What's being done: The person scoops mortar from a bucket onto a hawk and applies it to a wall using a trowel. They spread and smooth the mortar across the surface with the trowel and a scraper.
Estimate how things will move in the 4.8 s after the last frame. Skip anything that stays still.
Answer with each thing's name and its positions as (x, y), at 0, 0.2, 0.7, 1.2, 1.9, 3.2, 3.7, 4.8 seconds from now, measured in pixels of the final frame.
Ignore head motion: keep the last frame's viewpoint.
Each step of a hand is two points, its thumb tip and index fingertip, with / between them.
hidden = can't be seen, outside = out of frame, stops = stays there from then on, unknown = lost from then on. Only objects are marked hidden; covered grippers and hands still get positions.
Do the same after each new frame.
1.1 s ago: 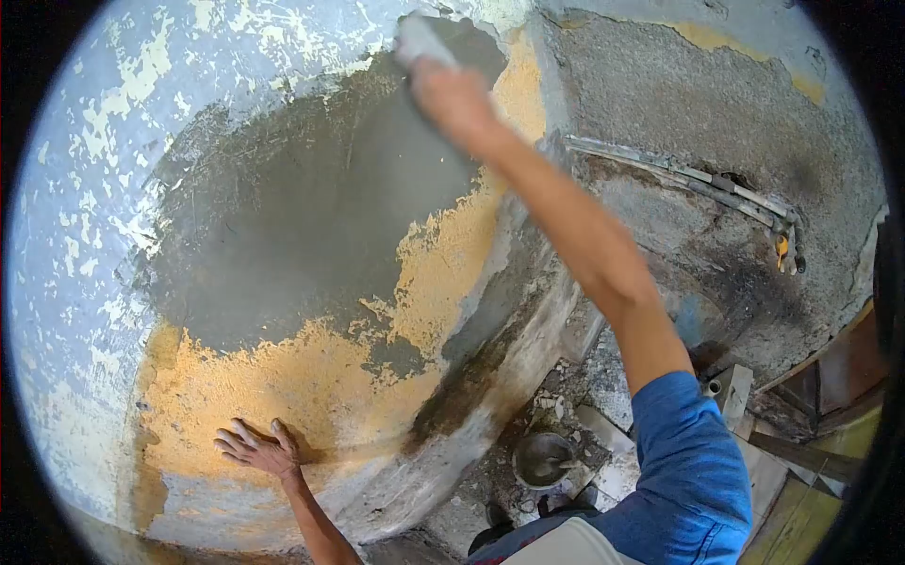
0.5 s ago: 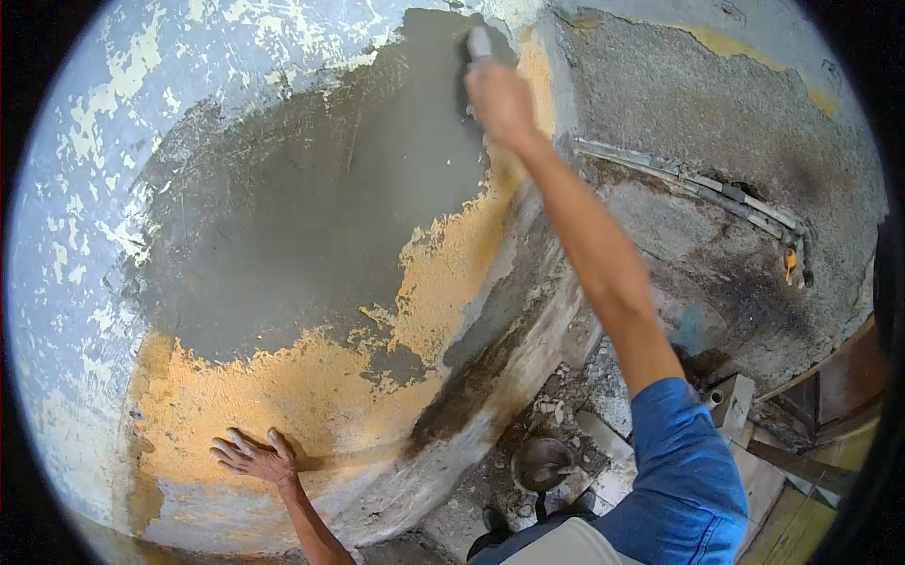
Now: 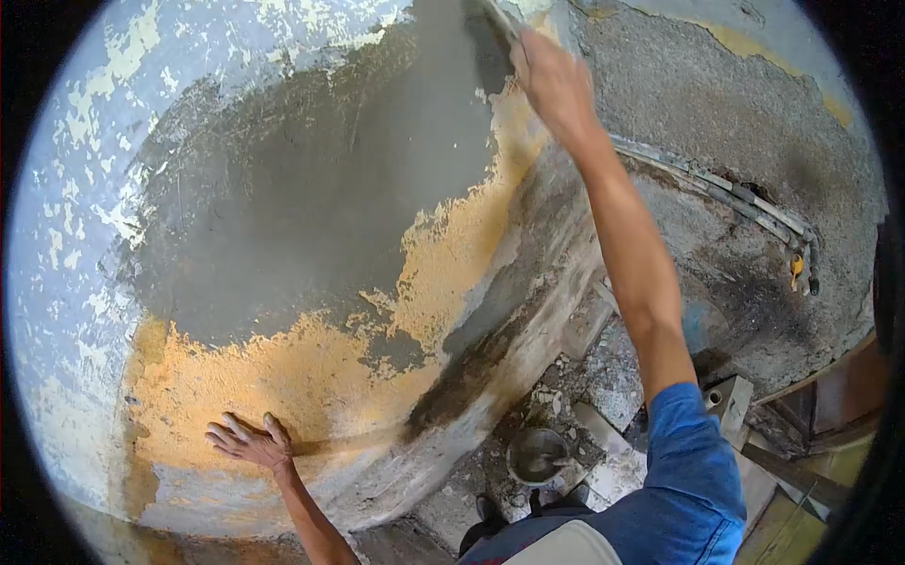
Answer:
steel plastering trowel: (505, 25) (436, 69) (504, 78) (544, 112) (468, 65) (305, 61) (331, 186) (207, 311)
right hand: (504, 64)/(505, 42) (447, 112)/(443, 87) (491, 93)/(497, 98) (533, 138)/(539, 125) (463, 108)/(468, 84) (317, 92)/(324, 78) (326, 243)/(327, 213) (251, 347)/(215, 327)

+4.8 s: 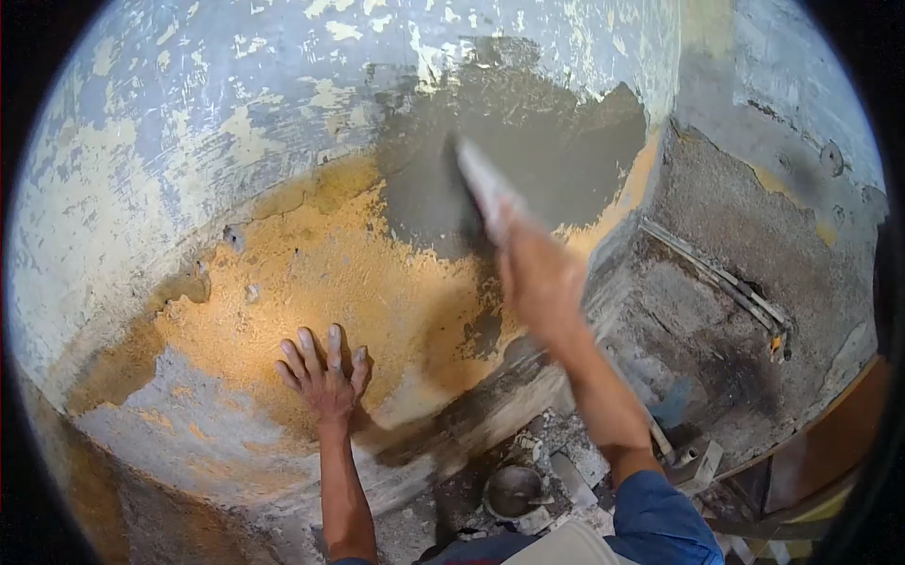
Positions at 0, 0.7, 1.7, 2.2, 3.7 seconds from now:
steel plastering trowel: (489, 188) (516, 145) (512, 231) (483, 314) (509, 160)
left hand: (358, 350)/(332, 327) (321, 364)/(295, 344) stops
right hand: (508, 239)/(500, 204) (523, 189)/(522, 147) (525, 280)/(520, 245) (502, 340)/(502, 312) (489, 203)/(504, 172)

